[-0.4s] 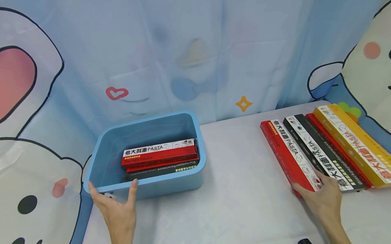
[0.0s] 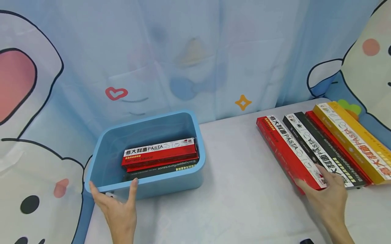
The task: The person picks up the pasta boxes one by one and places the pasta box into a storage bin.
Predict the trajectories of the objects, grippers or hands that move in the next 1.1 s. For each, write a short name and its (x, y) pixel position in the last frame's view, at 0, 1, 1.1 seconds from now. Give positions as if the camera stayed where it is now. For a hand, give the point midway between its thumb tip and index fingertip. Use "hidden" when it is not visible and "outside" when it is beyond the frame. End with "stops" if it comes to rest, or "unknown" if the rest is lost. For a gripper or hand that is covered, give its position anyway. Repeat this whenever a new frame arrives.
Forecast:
red pasta box: (291, 153) (207, 88) (196, 88)
right hand: (315, 170) (246, 102) (236, 99)

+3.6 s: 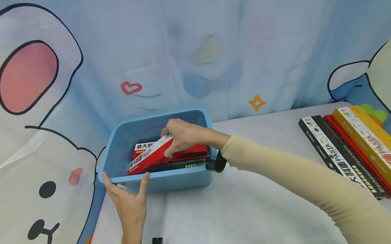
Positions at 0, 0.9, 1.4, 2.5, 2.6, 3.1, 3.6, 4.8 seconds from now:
red pasta box: (154, 153) (159, 154) (169, 163) stops
right hand: (176, 147) (183, 147) (182, 144) (280, 134) (304, 136) (377, 164) (366, 175) (363, 179)

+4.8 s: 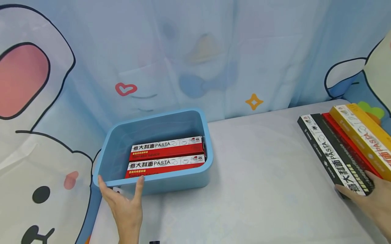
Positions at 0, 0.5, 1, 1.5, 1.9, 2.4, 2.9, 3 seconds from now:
black pasta box: (334, 154) (334, 154) (331, 155) (316, 151) (292, 126) (216, 99) (173, 115) (175, 113)
right hand: (361, 177) (365, 181) (366, 180) (351, 170) (328, 142) (261, 108) (213, 111) (212, 112)

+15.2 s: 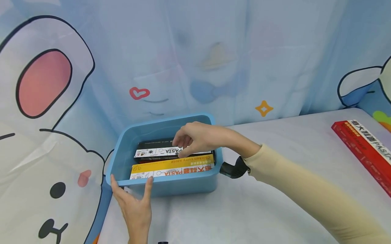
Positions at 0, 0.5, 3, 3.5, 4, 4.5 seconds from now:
red pasta box: (368, 153) (368, 153) hidden hidden hidden (224, 86)
right hand: (189, 152) (222, 141) unknown

